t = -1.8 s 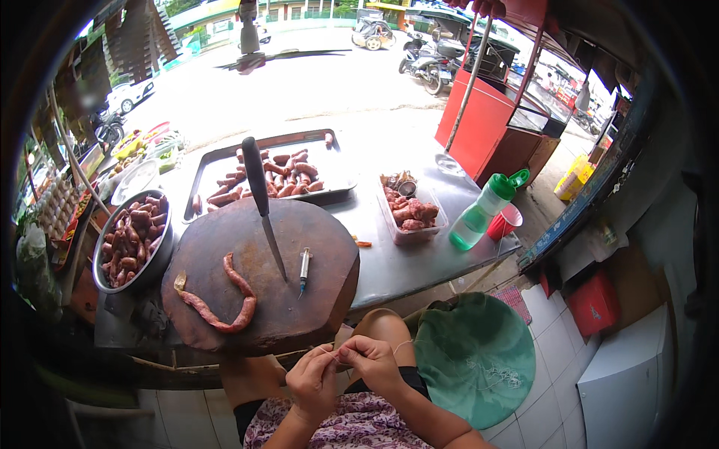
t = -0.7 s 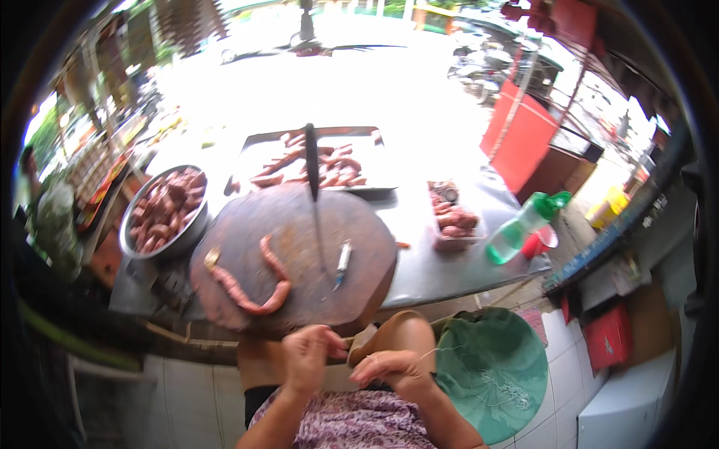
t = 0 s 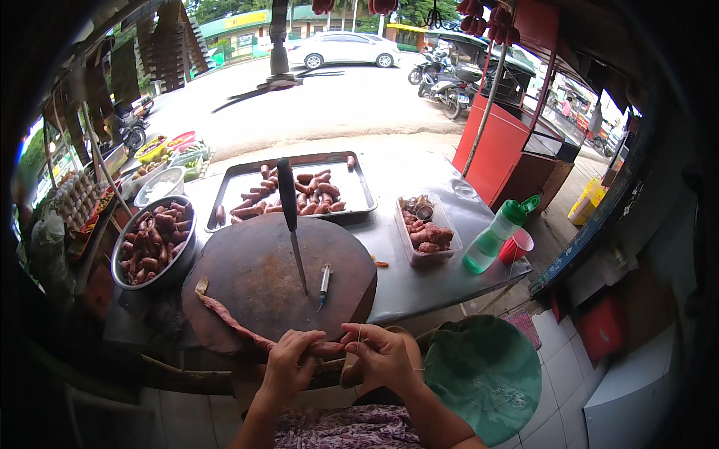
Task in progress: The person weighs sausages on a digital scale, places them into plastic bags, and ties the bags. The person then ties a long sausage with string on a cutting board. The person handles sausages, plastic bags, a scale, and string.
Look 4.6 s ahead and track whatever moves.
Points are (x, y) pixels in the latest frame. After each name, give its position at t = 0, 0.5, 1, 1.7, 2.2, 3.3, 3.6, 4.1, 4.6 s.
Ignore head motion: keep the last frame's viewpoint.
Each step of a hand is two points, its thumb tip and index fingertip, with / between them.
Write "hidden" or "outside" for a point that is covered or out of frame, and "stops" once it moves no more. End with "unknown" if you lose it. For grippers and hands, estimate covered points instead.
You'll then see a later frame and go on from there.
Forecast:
long pink sausage: (267, 343) (263, 345) (262, 346) (257, 350) (244, 339) (274, 354) (274, 351) (268, 351) (268, 351)
thin white string: (359, 337) (353, 339) (376, 356) (321, 373) (324, 335) (307, 282) (331, 278) (343, 347) (311, 359)
left hand: (313, 353)/(317, 334) (313, 354)/(313, 345) (320, 351)/(320, 321) (317, 376)/(332, 380) (278, 329)/(292, 338) (287, 281)/(288, 282) (276, 288)/(269, 274) (310, 361)/(330, 372) (285, 355)/(304, 347)
right hand: (351, 346)/(345, 327) (343, 342)/(338, 337) (319, 357)/(321, 349) (320, 371)/(315, 358) (374, 334)/(367, 337) (345, 274)/(340, 275) (346, 277)/(340, 276) (381, 315)/(375, 321) (335, 365)/(332, 366)

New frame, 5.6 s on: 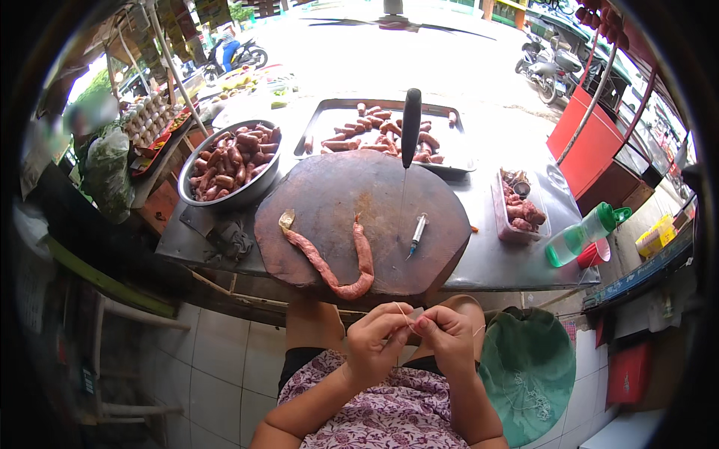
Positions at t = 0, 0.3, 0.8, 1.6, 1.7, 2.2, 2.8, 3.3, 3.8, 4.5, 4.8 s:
long pink sausage: (343, 291) (343, 291) (343, 291) (343, 291) (343, 291) (343, 291) (343, 291) (343, 291) (343, 291) (325, 263) (352, 248)
thin white string: (407, 315) (405, 313) (418, 301) (451, 319) (449, 310) (413, 292) (428, 324) (415, 333) (420, 327) (421, 335) (471, 347)
left hand: (412, 329)/(413, 320) (406, 320)/(407, 317) (429, 344)/(433, 320) (409, 319)/(420, 333) (393, 304)/(406, 317) (373, 287)/(384, 296) (420, 327)/(422, 346) (418, 329)/(426, 318) (416, 319)/(417, 323) (383, 296)/(371, 277) (354, 258)/(355, 263)
right hand: (416, 319)/(413, 320) (414, 320)/(416, 316) (432, 308)/(433, 309) (482, 288)/(479, 295) (491, 286)/(487, 293) (405, 338)/(409, 324) (429, 312)/(429, 312) (414, 331)/(418, 330) (421, 326)/(423, 319) (413, 346)/(407, 331) (394, 325)/(378, 310)

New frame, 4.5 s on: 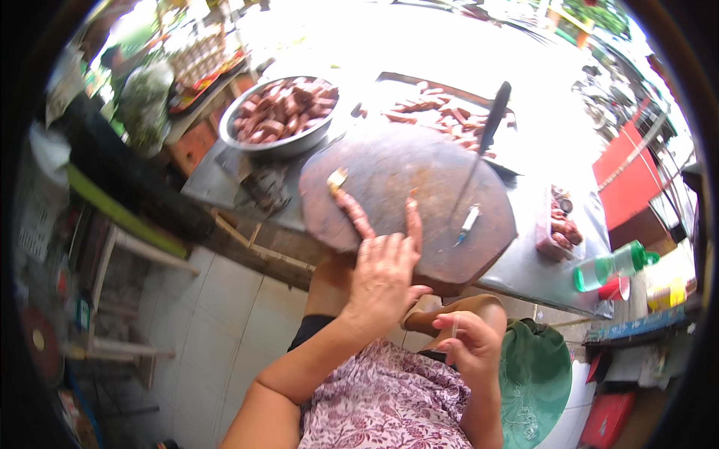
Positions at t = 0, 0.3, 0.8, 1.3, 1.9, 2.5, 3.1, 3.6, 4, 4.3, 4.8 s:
long pink sausage: (373, 236) (410, 226) (472, 310) (463, 319) (443, 309) (445, 330) (441, 325) (441, 331) (440, 335) (456, 328) (434, 305)
thin white string: (454, 330) (493, 352) (496, 313) (497, 312) (506, 307) (479, 329) (477, 325) (474, 333) (469, 336) (482, 316) (486, 311)
left hand: (423, 282)/(416, 260) (410, 237)/(407, 242) (432, 347)/(445, 331) (462, 341)/(459, 316) (453, 316)/(452, 327) (447, 327)/(439, 354) (450, 306)/(436, 330) (442, 320)/(428, 343) (439, 336)/(428, 337) (450, 345)/(437, 344) (422, 307)/(414, 310)
right hand: (443, 340)/(441, 323) (428, 314)/(412, 296) (484, 319)/(474, 283) (492, 303)/(490, 277) (481, 318)/(492, 275) (463, 345)/(457, 315) (453, 346)/(458, 308) (451, 350)/(453, 318) (452, 346)/(454, 327) (481, 319)/(467, 306) (531, 324)/(525, 323)

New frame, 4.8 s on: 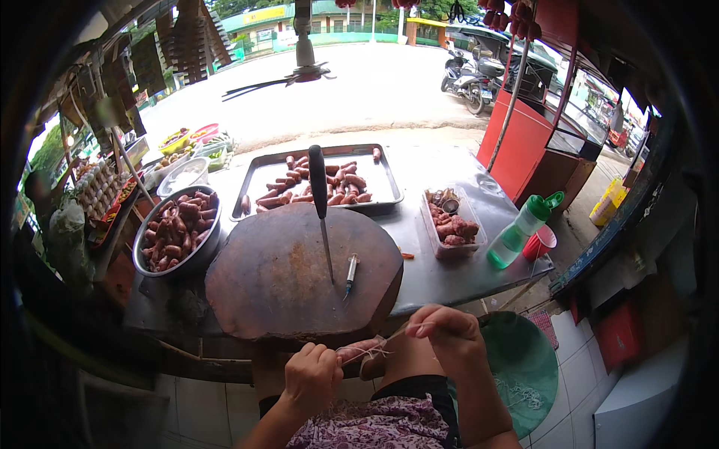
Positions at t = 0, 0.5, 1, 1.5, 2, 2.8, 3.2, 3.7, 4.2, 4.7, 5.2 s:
long pink sausage: (351, 354) (335, 376) (324, 379) (302, 306) (289, 303) (267, 306) (259, 295) (257, 300) stops
thin white string: (384, 342) (399, 355) (374, 337) (332, 265) (361, 265) (326, 317) (338, 293) (347, 269) (345, 319) (355, 363) (358, 364)
left hand: (336, 360)/(329, 366) (331, 367)/(333, 375) (354, 349)/(352, 359) (321, 268)/(319, 282) (297, 255)/(298, 262) (319, 313)/(324, 302) (313, 294)/(308, 276) (299, 221)/(305, 222) (329, 313)/(325, 301) (342, 369)/(347, 371) (353, 381)/(357, 372)
right hand: (425, 336)/(418, 338) (474, 290)/(466, 296) (386, 338)/(375, 317) (346, 274)/(342, 263) (361, 269)/(357, 261) (336, 320)/(333, 322) (360, 298)/(358, 295) (365, 266)/(366, 267) (359, 315)/(359, 313) (361, 347)/(361, 347) (361, 359)/(361, 353)

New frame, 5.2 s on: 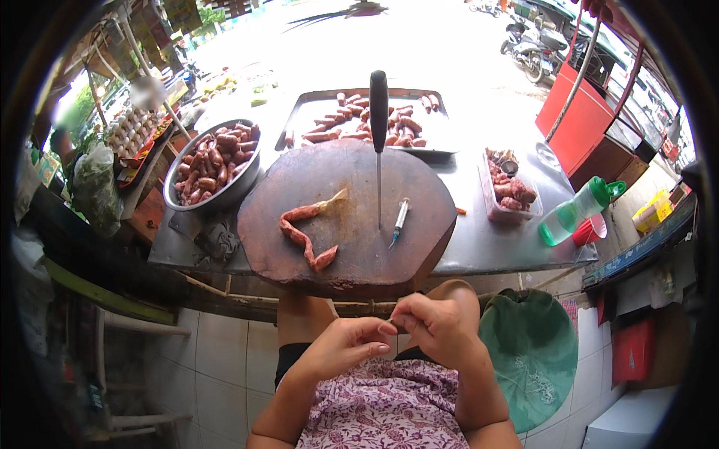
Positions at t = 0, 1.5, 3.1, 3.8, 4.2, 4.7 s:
long pink sausage: (298, 236) (298, 236) (298, 236) (329, 269) (332, 277) (327, 278)
thin white string: (395, 322) (386, 292) (379, 298) (387, 288) (446, 312) (443, 283)
left hand: (387, 340)/(392, 330) (365, 304)/(386, 321) (384, 326)/(388, 298) (360, 293)/(360, 288) (381, 294)/(385, 271) (364, 312)/(379, 322)
right hand: (400, 318)/(401, 311) (406, 308)/(406, 308) (394, 318)/(385, 310) (385, 295)/(378, 276) (376, 308)/(379, 300) (371, 314)/(374, 306)

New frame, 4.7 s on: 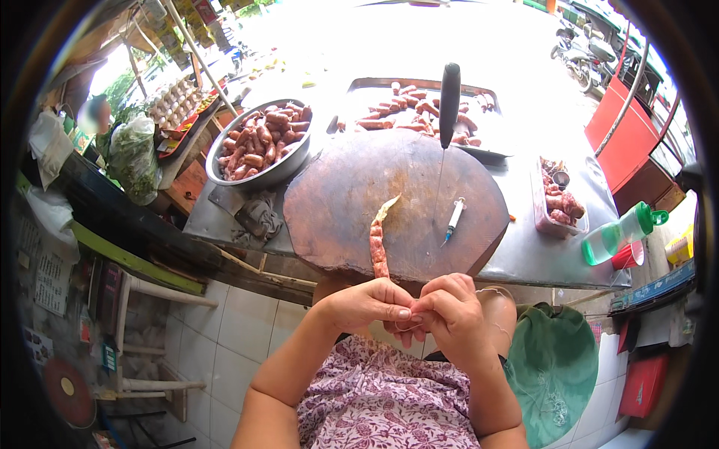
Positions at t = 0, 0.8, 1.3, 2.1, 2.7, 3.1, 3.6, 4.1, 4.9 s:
long pink sausage: (381, 273) (380, 267) (382, 267) (397, 258) (394, 252) stops
thin white string: (492, 291) (451, 302) (458, 283) (462, 215) (453, 318) (423, 309) (433, 304) (425, 323) (435, 303)
left hand: (410, 310)/(423, 322) (413, 292)/(417, 311) (393, 285)/(395, 305) (413, 200)/(413, 201) (448, 306)/(451, 303) (397, 277)/(409, 291) (409, 282)/(416, 299) (404, 279)/(412, 296) (434, 320)/(439, 303)
right hand: (417, 313)/(422, 305) (511, 278)/(502, 282) (545, 232)/(539, 229) (508, 224)/(506, 222) (459, 301)/(458, 299) (458, 309)/(457, 299) (448, 312)/(443, 311) (435, 323)/(433, 325) (430, 320)/(431, 320)

